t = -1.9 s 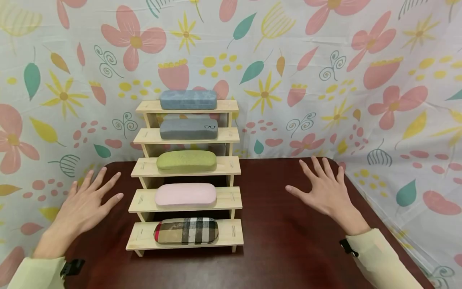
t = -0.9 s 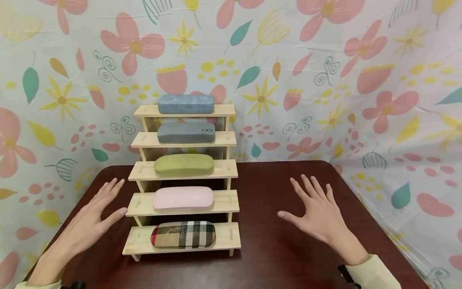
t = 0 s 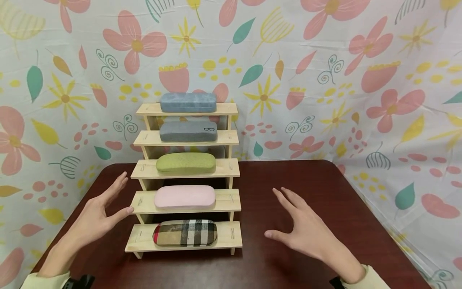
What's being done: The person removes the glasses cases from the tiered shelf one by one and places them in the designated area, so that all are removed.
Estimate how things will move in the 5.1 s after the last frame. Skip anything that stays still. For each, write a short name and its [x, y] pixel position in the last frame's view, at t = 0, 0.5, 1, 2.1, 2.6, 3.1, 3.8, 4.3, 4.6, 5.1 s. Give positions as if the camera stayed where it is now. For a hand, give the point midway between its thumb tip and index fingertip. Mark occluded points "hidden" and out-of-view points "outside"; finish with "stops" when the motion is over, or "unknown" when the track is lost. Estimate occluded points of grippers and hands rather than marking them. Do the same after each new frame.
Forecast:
right hand: [276, 210] [256, 225] [237, 232] [213, 230] [211, 230] [207, 233] [211, 232] stops

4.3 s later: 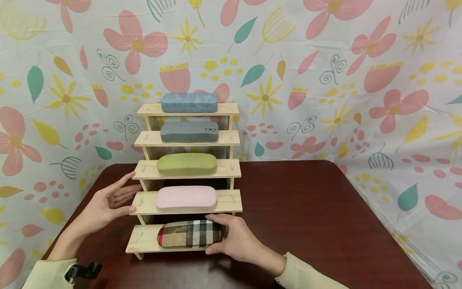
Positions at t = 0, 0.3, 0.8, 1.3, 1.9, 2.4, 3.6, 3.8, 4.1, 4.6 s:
plaid glasses case: [190, 234] [190, 234] [191, 234] [197, 237] [207, 233] [227, 223] [280, 194] [287, 190] [291, 187] [288, 182]
right hand: [213, 233] [213, 233] [214, 234] [219, 232] [232, 228] [252, 220] [305, 193] [310, 189] [313, 186] [308, 179]

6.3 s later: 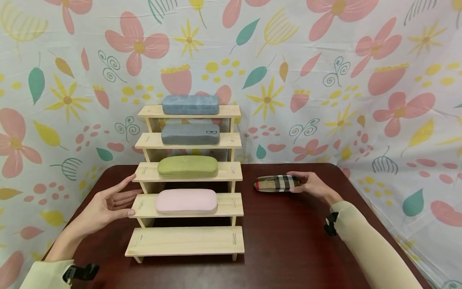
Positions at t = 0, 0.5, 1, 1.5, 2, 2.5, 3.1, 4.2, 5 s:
right hand: [295, 181] [294, 180] [293, 178] [292, 177] [292, 176] [297, 177] [310, 181] [291, 203] [274, 206]

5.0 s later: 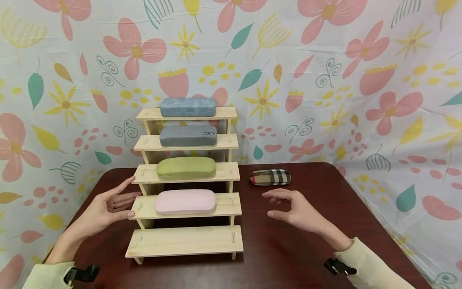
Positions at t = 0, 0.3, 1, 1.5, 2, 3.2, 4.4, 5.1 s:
pink glasses case: [186, 201] [186, 201] [186, 201] [186, 201] [186, 202] [192, 203] [195, 203] [202, 204]
right hand: [272, 205] [262, 206] [232, 203] [218, 200] [208, 200] [213, 202] [214, 200] [222, 201]

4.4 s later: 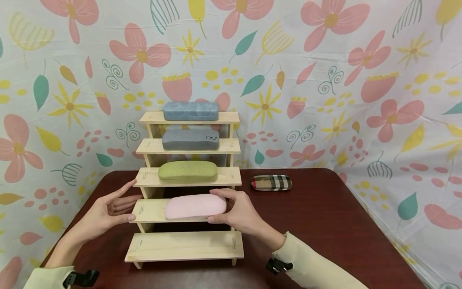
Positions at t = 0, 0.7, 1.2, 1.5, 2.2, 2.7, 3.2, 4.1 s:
pink glasses case: [196, 207] [203, 208] [209, 210] [214, 208] [225, 205] [235, 205] [249, 204] [280, 203]
right hand: [216, 204] [223, 205] [229, 207] [234, 206] [245, 203] [255, 202] [269, 202] [301, 202]

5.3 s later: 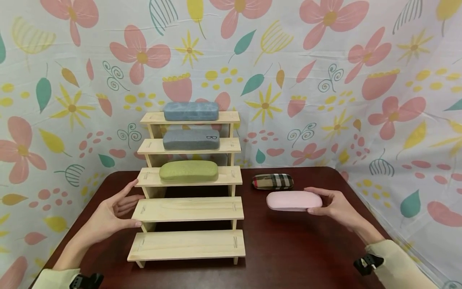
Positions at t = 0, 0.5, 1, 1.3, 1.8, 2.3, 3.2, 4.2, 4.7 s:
pink glasses case: [295, 201] [290, 201] [283, 199] [282, 197] stops
right hand: [313, 199] [308, 199] [301, 197] stops

